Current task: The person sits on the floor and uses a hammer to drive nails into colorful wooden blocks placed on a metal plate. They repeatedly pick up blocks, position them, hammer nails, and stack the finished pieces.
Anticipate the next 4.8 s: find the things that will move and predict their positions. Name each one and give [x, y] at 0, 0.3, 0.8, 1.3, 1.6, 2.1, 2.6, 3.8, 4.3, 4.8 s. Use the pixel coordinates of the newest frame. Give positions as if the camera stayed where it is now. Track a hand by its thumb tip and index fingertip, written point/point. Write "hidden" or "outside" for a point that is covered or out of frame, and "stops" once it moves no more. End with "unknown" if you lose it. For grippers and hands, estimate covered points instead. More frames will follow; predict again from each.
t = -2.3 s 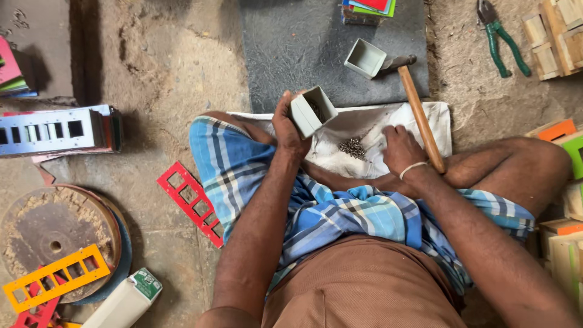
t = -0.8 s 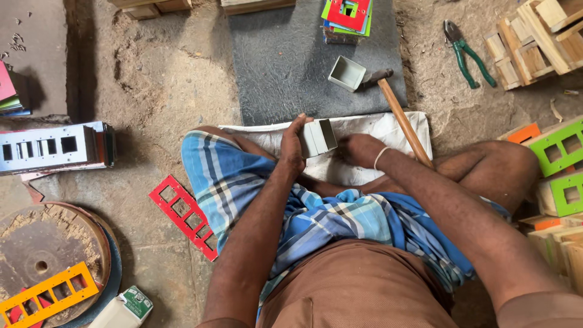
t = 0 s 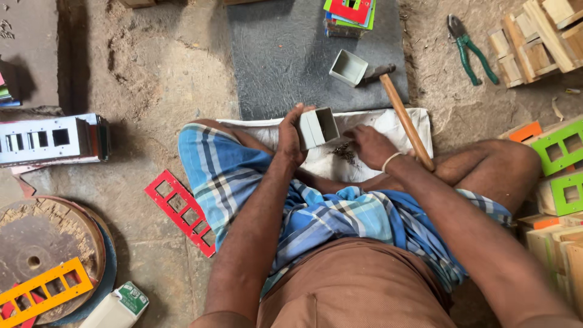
tall grey plastic nail container: [317, 128] [314, 128] [318, 125] [314, 128] [319, 134] [317, 129] [322, 134] [318, 128] [328, 148] [334, 144]
left hand: [300, 106]/[314, 110] [297, 108]/[310, 110] [302, 105]/[314, 108] [298, 105]/[311, 109] [303, 110]/[317, 115] [298, 108]/[312, 112] [307, 111]/[318, 117] [301, 107]/[316, 112] [333, 125]/[321, 127] [336, 131]/[324, 124]
right hand: [351, 141]/[345, 129] [340, 159]/[328, 148] [344, 158]/[333, 154] [347, 133]/[344, 126] [341, 129]/[338, 120] [350, 164]/[342, 160] [358, 130]/[358, 125] [359, 148]/[355, 144] [355, 150]/[348, 147] [353, 143]/[348, 132]

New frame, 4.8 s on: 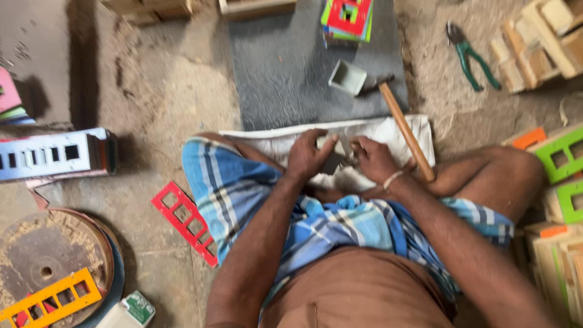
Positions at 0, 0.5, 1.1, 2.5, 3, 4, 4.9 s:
tall grey plastic nail container: [334, 153] [340, 142] [186, 104] [166, 154] stops
shallow grey plastic container: [347, 78] [347, 78] [347, 78] [355, 74] [223, 141] [158, 183] [158, 183]
wooden-handled hammer: [404, 124] [404, 124] [404, 124] [404, 124] [404, 124] [404, 124] [385, 137]
red three-hole cover plate: [350, 13] [350, 13] [350, 13] [350, 13] [350, 13] [301, 97] [280, 50]
rectangular wooden box frame: [258, 6] [258, 6] [258, 6] [300, 102] [297, 96] [302, 107] [296, 92]
left hand: [336, 140]/[325, 133] [338, 135]/[324, 128] [191, 103]/[178, 99] [307, 124]/[306, 85] [213, 135]/[210, 125] [297, 130]/[285, 84] [309, 115]/[300, 74]
right hand: [355, 151]/[350, 140] [334, 157]/[347, 138] [330, 109]/[331, 92] [366, 99]/[368, 83] [300, 81]/[309, 63] [343, 106]/[352, 73] [379, 144]/[378, 150]

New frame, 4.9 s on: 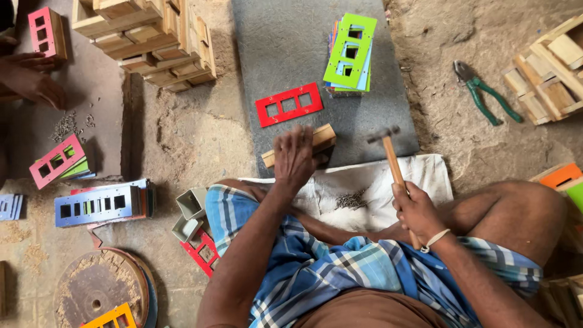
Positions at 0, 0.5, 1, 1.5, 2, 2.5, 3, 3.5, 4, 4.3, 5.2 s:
wooden-handled hammer: [398, 179] [382, 160] [404, 185] [398, 180] [399, 176] [399, 176] [397, 180] [388, 165] [388, 165] [384, 166] [422, 149]
red three-hole cover plate: [289, 105] [289, 105] [291, 105] [308, 141] [308, 136] stops
rectangular wooden box frame: [299, 148] [300, 148] [306, 144] [306, 144] [306, 140] [306, 140] stops
left hand: [320, 159]/[309, 125] [309, 148]/[305, 124] [302, 126]/[296, 100] [295, 161]/[290, 133] [292, 161]/[281, 148] [293, 160]/[278, 146] [351, 202]/[356, 199] [335, 174]/[335, 167] [331, 148]/[326, 132] [331, 151]/[323, 131] [312, 153]/[298, 115]
right hand: [393, 186]/[393, 191] [385, 181]/[396, 182] [397, 195]/[398, 201] [376, 178]/[387, 155] [342, 150]/[342, 145] [348, 154]/[350, 138] [391, 202]/[392, 200] [383, 183]/[386, 190] [392, 184]/[383, 190] [389, 195]/[396, 195] [417, 189]/[424, 191]

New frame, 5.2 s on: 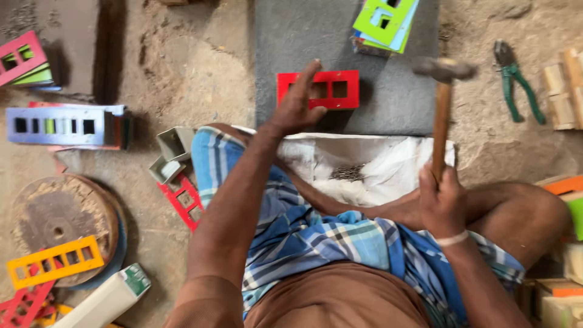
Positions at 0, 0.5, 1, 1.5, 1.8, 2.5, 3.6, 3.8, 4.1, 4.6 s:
wooden-handled hammer: [441, 129] [413, 154] [409, 150] [400, 155] [375, 143] [523, 216] [430, 161] [430, 161] [399, 147] [387, 144]
red three-hole cover plate: [319, 89] [329, 89] [328, 85] [332, 87] [333, 89] [335, 90] [309, 78] stops
rectangular wooden box frame: [319, 94] [329, 95] [328, 91] [332, 91] [334, 92] [335, 94] [310, 87] stops
left hand: [318, 111]/[312, 64] [301, 112]/[304, 77] [352, 164]/[353, 158] [301, 108]/[301, 92] [319, 112]/[315, 90] [301, 114]/[306, 85] [317, 102]/[331, 78] [346, 160]/[352, 152] [343, 168]/[352, 165] [314, 124]/[325, 113]
right hand: [423, 171]/[428, 174] [405, 178]/[404, 186] [401, 168]/[400, 175] [403, 179]/[390, 185] [379, 173]/[376, 178] [395, 177]/[402, 168] [500, 173]/[545, 136] [436, 167]/[469, 134] [386, 168]/[387, 162] [379, 166]/[379, 157]

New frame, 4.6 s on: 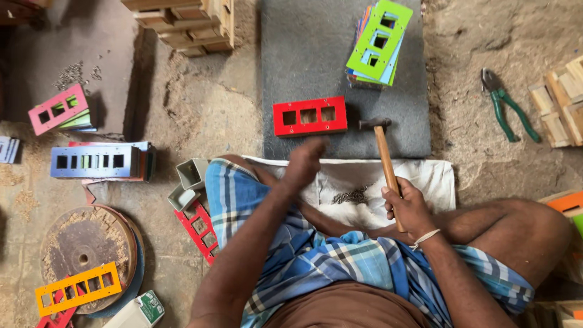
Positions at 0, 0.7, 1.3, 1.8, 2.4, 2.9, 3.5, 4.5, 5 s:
wooden-handled hammer: [388, 169] [395, 168] [370, 157] [513, 198] [379, 168] [401, 118] [394, 123] [386, 175] [398, 174]
red three-hole cover plate: [310, 116] [310, 119] [309, 118] [310, 117] [314, 113] [352, 114] [352, 117] [324, 119] [324, 119]
rectangular wooden box frame: [310, 121] [310, 123] [309, 122] [311, 121] [315, 118] [342, 103] [341, 99] [324, 124] [324, 124]
left hand: [318, 153]/[327, 142] [332, 135]/[328, 119] [329, 133]/[325, 115] [317, 133]/[316, 101] [293, 116]/[274, 110] [342, 113]/[315, 84] [337, 105]/[317, 83] [342, 191]/[348, 189] [293, 134]/[290, 125]
right hand: [383, 190]/[382, 182] [397, 182]/[387, 189] [376, 187]/[385, 182] [433, 185]/[438, 174] [383, 192]/[385, 201] [412, 163]/[431, 154] [419, 165]/[439, 167] [380, 196]/[381, 208] [395, 195]/[389, 202]

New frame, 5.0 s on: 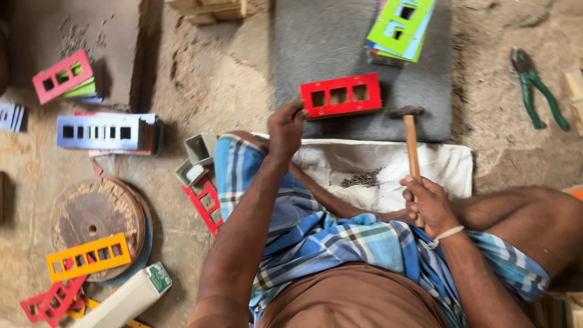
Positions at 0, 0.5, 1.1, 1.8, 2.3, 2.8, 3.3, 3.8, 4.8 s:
wooden-handled hammer: [414, 158] [392, 149] [520, 154] [380, 127] [397, 151] [415, 177] stops
red three-hole cover plate: [341, 96] [342, 95] [343, 96] [347, 96] [495, 149] outside outside outside outside
rectangular wooden box frame: [341, 100] [342, 99] [344, 100] [348, 100] [425, 148] outside outside outside hidden
left hand: [306, 111]/[303, 102] [329, 117]/[319, 94] [326, 128]/[315, 80] [323, 114]/[319, 78] [411, 203]/[432, 192] [358, 200]/[370, 165] [360, 193]/[369, 160] [363, 192]/[372, 160] [345, 187]/[349, 162]
right hand: [408, 179]/[401, 186] [393, 181]/[395, 186] [450, 171]/[445, 163] [397, 162]/[411, 162] [463, 180]/[458, 173] outside [564, 189]/[579, 189] outside outside

